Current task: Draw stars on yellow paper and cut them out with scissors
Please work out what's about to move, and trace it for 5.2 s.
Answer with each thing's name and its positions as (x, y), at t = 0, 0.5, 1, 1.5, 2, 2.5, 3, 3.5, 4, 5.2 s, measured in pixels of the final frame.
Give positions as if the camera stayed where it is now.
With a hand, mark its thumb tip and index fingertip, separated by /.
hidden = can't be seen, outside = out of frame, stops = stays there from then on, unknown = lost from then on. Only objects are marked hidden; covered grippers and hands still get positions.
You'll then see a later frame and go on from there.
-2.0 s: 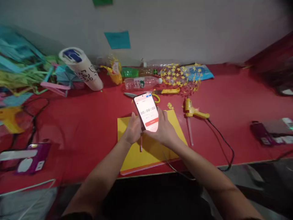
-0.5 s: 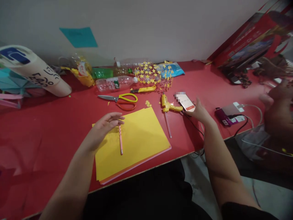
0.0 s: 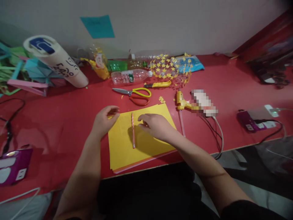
pink pencil: (133, 130) (127, 122) (169, 106) (155, 121) (161, 117) (157, 123) (156, 123) (156, 122) (156, 122) (159, 122)
small yellow paper with drawn stars: (131, 124) (131, 124) (133, 125) (135, 121) (136, 120) (137, 123) stops
left hand: (120, 112)/(119, 108) (126, 122)/(127, 117) (137, 133)/(142, 122) (135, 119)/(137, 114) (134, 117)/(137, 113) (138, 124)/(142, 119) (138, 125)/(142, 121) stops
right hand: (138, 125)/(137, 124) (136, 129)/(131, 125) (162, 97)/(161, 103) (147, 124)/(147, 122) (149, 117)/(150, 117) (148, 126)/(149, 127) (147, 127)/(149, 128) (147, 127)/(149, 128) (146, 126)/(150, 126) (149, 127)/(152, 127)

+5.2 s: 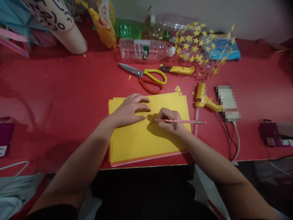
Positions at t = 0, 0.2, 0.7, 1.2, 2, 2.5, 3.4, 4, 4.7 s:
pink pencil: (179, 121) (180, 121) (177, 122) (174, 124) (177, 124) (178, 126) (177, 123) (181, 116) (172, 124)
left hand: (145, 116)/(150, 113) (145, 116)/(150, 113) (146, 116)/(150, 113) (147, 116)/(150, 112) (145, 116)/(150, 112) (145, 116)/(150, 112) (146, 116)/(150, 113) (146, 117)/(151, 111) (145, 112)/(148, 100)
right hand: (158, 121)/(163, 122) (159, 121)/(163, 122) (156, 121)/(159, 122) (153, 120)/(155, 122) (157, 119)/(161, 121) (157, 120)/(160, 123) (155, 121)/(159, 124) (158, 113)/(162, 115) (157, 112)/(151, 110)

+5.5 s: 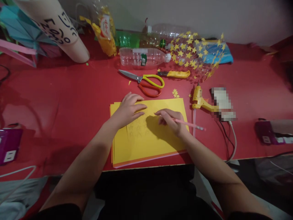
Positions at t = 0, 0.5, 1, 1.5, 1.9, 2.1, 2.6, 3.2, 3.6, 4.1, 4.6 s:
pink pencil: (182, 122) (176, 116) (175, 116) (175, 116) (175, 116) (175, 116) (176, 118) (177, 118) (175, 119) (172, 119) (175, 120)
right hand: (158, 114)/(155, 115) (157, 115)/(160, 116) (157, 116)/(159, 117) (156, 113)/(160, 116) (156, 112)/(159, 114) (157, 112)/(160, 115) (159, 116)/(162, 117) (159, 116)/(162, 117) (156, 115)/(159, 117) (154, 115)/(156, 117) (157, 114)/(160, 117)

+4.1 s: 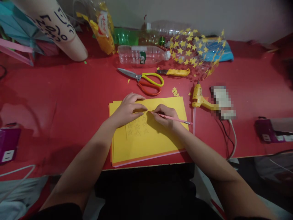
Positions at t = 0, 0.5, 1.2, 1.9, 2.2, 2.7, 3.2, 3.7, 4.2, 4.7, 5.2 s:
pink pencil: (172, 118) (174, 119) (175, 119) (173, 122) (173, 119) (176, 120) (174, 119) (174, 118) (175, 119) (177, 119) (178, 119)
right hand: (153, 114)/(155, 116) (156, 113)/(159, 116) (156, 114)/(159, 116) (154, 117)/(156, 120) (154, 115)/(157, 117) (156, 118)/(158, 118) (155, 118)/(157, 120) (155, 115)/(158, 116) (156, 115)/(159, 117) (158, 117)/(161, 118) (158, 118)/(161, 119)

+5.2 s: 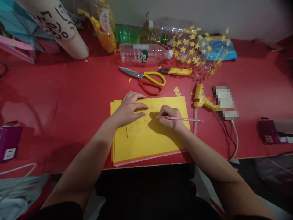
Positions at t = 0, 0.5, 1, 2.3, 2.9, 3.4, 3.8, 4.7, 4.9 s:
pink pencil: (179, 119) (176, 120) (173, 121) (177, 122) (174, 125) (181, 113) (176, 122) (174, 121) (173, 121)
right hand: (159, 117)/(163, 118) (156, 117)/(159, 118) (155, 117)/(157, 118) (158, 117)/(160, 119) (157, 120)/(158, 122) (159, 111)/(162, 114) (156, 119)/(156, 118) (154, 120)/(157, 122) (154, 119)/(157, 120)

